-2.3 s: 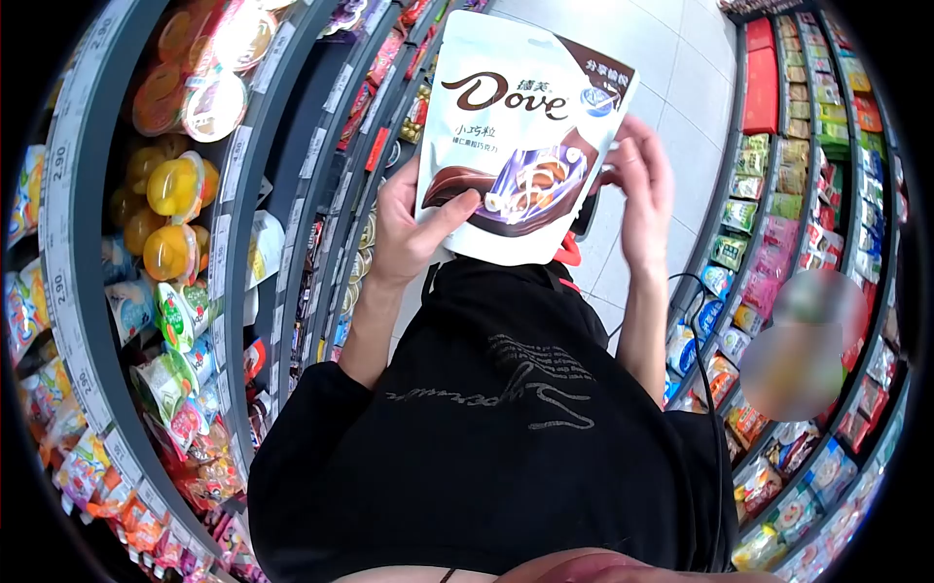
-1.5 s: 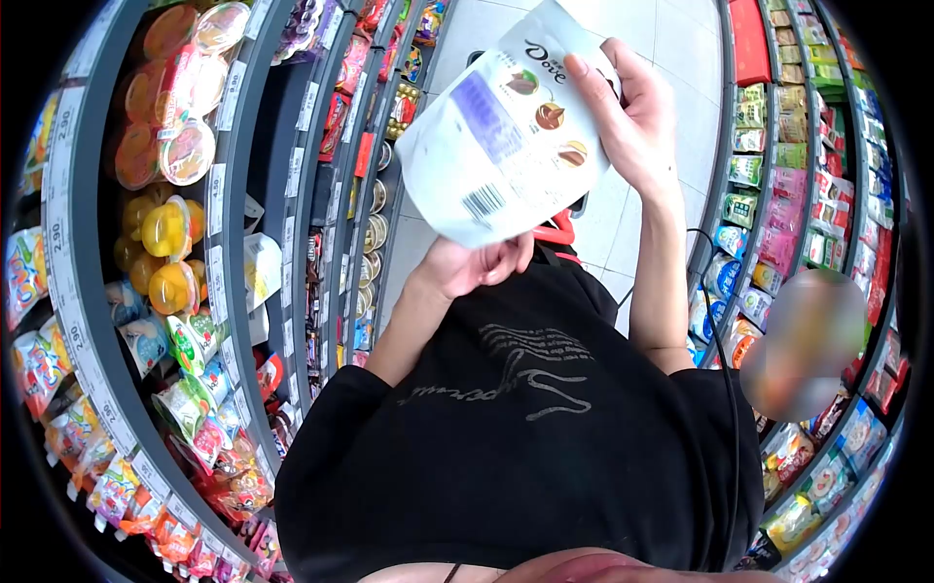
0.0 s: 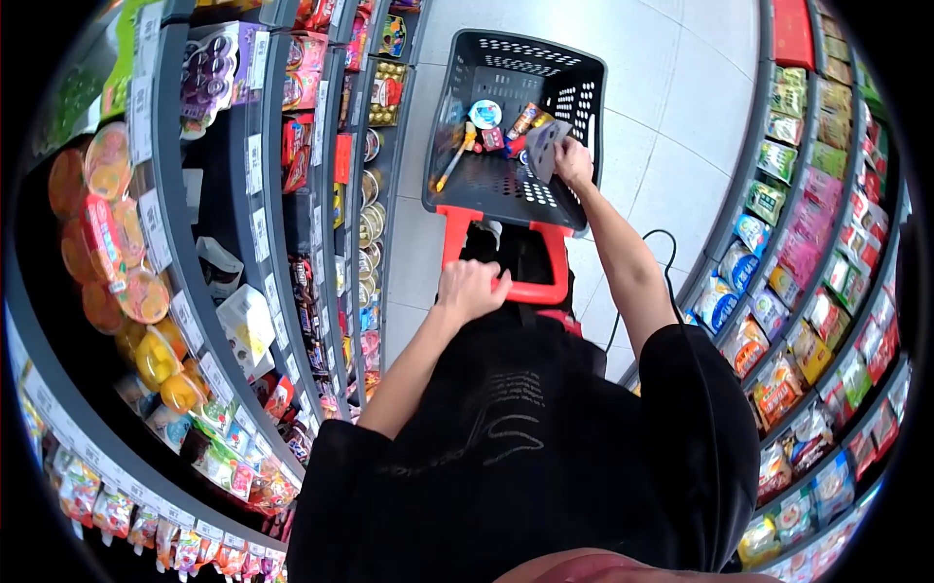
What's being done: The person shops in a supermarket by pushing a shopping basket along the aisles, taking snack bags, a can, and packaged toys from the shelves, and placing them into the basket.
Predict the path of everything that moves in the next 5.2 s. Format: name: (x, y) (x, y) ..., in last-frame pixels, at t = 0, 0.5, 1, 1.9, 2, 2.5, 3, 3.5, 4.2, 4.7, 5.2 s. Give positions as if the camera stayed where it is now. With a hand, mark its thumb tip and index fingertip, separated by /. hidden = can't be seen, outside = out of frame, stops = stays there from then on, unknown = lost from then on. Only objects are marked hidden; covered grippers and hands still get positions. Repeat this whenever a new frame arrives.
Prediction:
white Dove chocolate bag: (544, 149) (536, 130) (516, 130) hidden hidden hidden hidden hidden hidden hidden hidden
black shopping basket with red handle: (515, 138) (519, 124) (516, 123) (521, 90) (523, 82) (529, 39) outside outside outside outside hidden
left hand: (507, 274)/(490, 281) (502, 277)/(490, 282) (501, 274)/(488, 281) (502, 236)/(490, 242) (504, 212)/(492, 219) (531, 112)/(511, 118) (546, 66)/(528, 75) (553, 52)/(538, 61) outside outside outside
right hand: (554, 143)/(561, 148) (524, 132)/(531, 135) (518, 131)/(523, 132) (512, 181)/(513, 189) (513, 195)/(515, 209) (548, 127)/(563, 150) (562, 104)/(573, 102) (579, 100)/(590, 94) (630, 55)/(610, 36) outside outside

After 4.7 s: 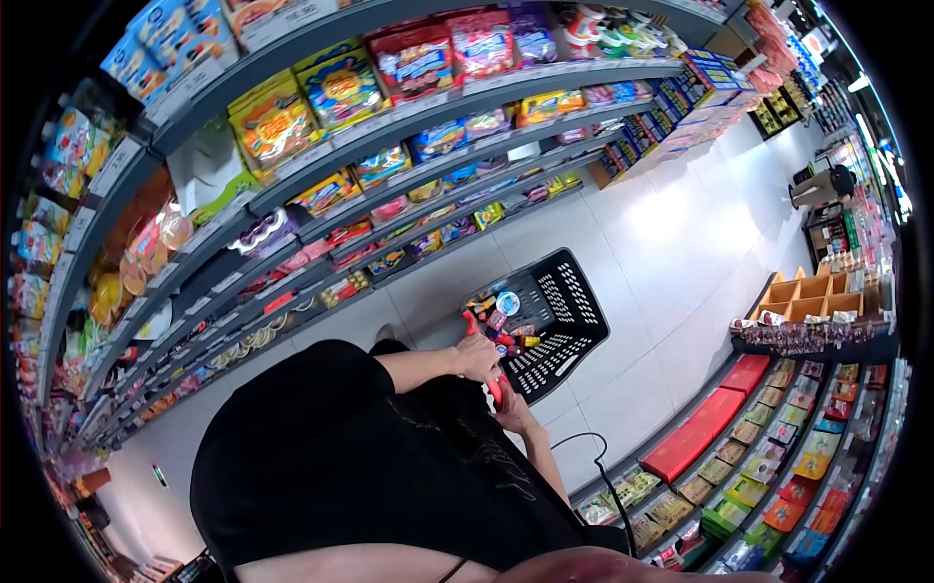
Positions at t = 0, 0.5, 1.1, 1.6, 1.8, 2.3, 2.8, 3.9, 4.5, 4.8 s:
black shopping basket with red handle: (537, 326) (574, 302) (595, 255) (616, 239) (632, 238) (647, 231) (628, 223) (644, 253) (643, 260) (629, 271)
left hand: (494, 370)/(484, 364) (541, 347)/(532, 344) (585, 305)/(573, 304) (614, 293)/(599, 295) (627, 290)/(613, 293) (644, 289)/(628, 295) (649, 288)/(636, 298) (685, 287)/(679, 300) (674, 257)/(668, 270) (659, 251)/(649, 267)
right hand: (483, 413)/(497, 377) (527, 402)/(552, 353) (576, 354)/(579, 341) (624, 325)/(631, 308) (630, 318)/(627, 305) (655, 301)/(650, 296) (662, 290)/(655, 292) (694, 278)/(684, 276) (672, 246)/(665, 246) (649, 238)/(637, 235)

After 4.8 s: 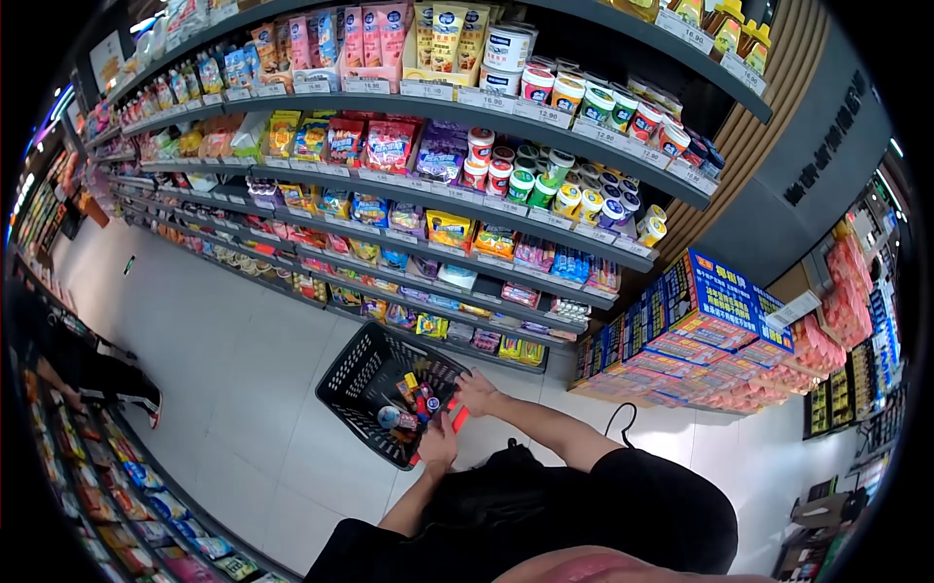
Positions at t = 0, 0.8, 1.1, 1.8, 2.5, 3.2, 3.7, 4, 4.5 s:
black shopping basket with red handle: (391, 396) (373, 359) (373, 355) (363, 332) (365, 327) (383, 273) stops
white Nestle condensed milk can: (508, 48) (508, 48) (508, 48) (503, 47) (523, 37) (551, 42) (541, 48) (536, 46) (529, 45)
left hand: (446, 415)/(438, 427) (414, 401)/(405, 384) (415, 388)/(399, 400) (401, 326)/(393, 333) (404, 316)/(401, 319) (427, 158)/(428, 149) (499, 74)/(500, 53) (503, 77)/(503, 63) (495, 69)/(494, 64)
right hand: (473, 410)/(464, 398) (548, 124)/(538, 97) (549, 58)/(552, 38) (488, 51)/(510, 19) (509, 35)/(532, 49) (539, 41)/(544, 29) (527, 46)/(547, 29) (524, 41)/(538, 25) (528, 40)/(535, 26)

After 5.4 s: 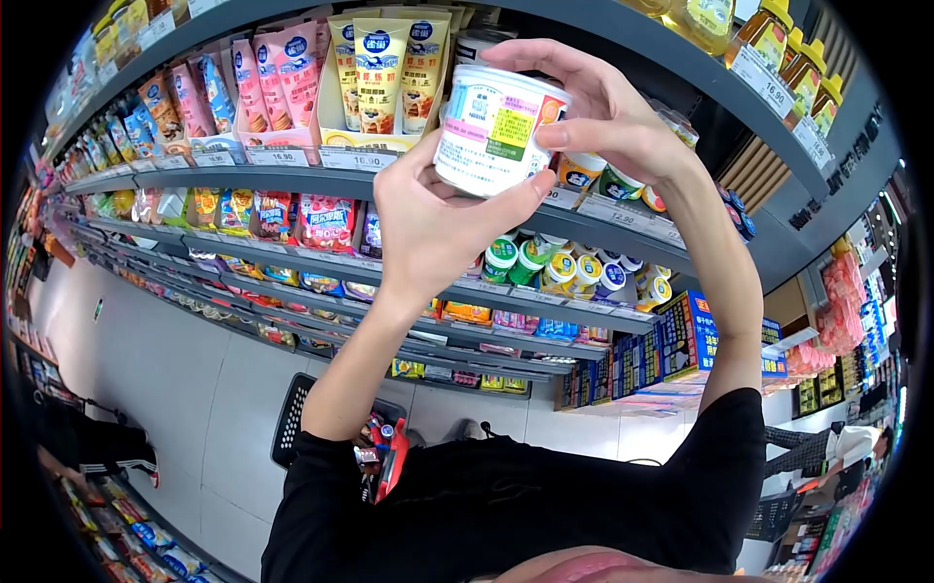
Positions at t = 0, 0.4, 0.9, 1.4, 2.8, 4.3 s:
white Nestle condensed milk can: (499, 131) (503, 136) (526, 144) (510, 161) (427, 214) (432, 279)
left hand: (545, 183)/(525, 142) (525, 179)/(464, 103) (484, 155)/(485, 124) (546, 234)/(459, 128) (459, 257)/(357, 206) (486, 302)/(296, 352)
right hand: (537, 141)/(491, 61) (513, 163)/(499, 76) (562, 176)/(520, 48) (575, 205)/(493, 40) (473, 260)/(380, 111) (485, 293)/(382, 166)

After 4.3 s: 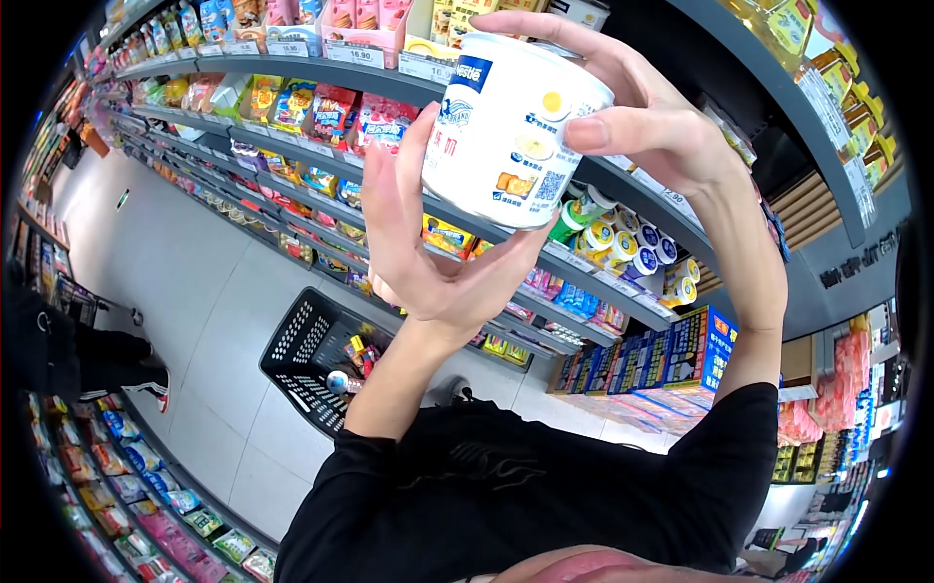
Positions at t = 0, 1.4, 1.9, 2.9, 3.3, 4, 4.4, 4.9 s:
black shopping basket with red handle: (330, 361) (303, 359) (341, 373) (320, 361) (297, 341) (298, 340) (290, 332) (276, 311)
white Nestle condensed milk can: (511, 130) (317, 342) (328, 341) (296, 328) stops
left hand: (543, 196)/(359, 146) (335, 407)/(343, 418) (366, 443)/(364, 443) (362, 424)/(361, 431) (338, 394)/(343, 406) (328, 369)/(330, 387) (315, 359)/(317, 373) (297, 340)/(300, 354)
right hand: (567, 134)/(485, 37) (322, 351)/(315, 327) (330, 350)/(330, 329) (339, 352)/(331, 338) (322, 378)/(343, 378) (335, 368)/(340, 368) (323, 359)/(328, 358) (305, 339)/(308, 340)

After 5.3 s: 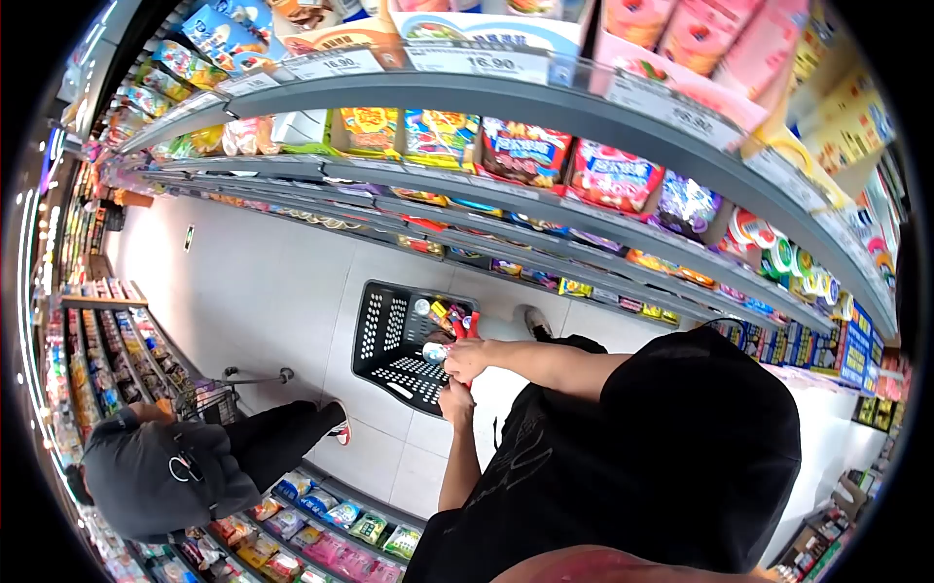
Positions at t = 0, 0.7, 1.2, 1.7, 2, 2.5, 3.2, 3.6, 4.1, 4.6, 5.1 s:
black shopping basket with red handle: (413, 347) (351, 327) (301, 322) (272, 297) (261, 286) (238, 287) (205, 285) (194, 275) (187, 267) (171, 269) (165, 263)
left hand: (451, 377)/(459, 387) (386, 357)/(393, 369) (332, 346)/(340, 356) (294, 327)/(302, 336) (280, 317)/(288, 328) (259, 305)/(267, 317) (220, 294)/(227, 302) (206, 288)/(212, 295) (196, 283)/(201, 289) (179, 280)/(184, 285) (171, 275)/(176, 279)
right hand: (459, 376)/(462, 373) (387, 354)/(393, 351) (334, 343)/(339, 342) (297, 329)/(302, 328) (284, 318)/(289, 320) (260, 304)/(268, 304) (223, 292)/(231, 291) (207, 286)/(214, 287) (195, 282)/(202, 282) (178, 279)/(185, 280) (172, 273)/(177, 273)

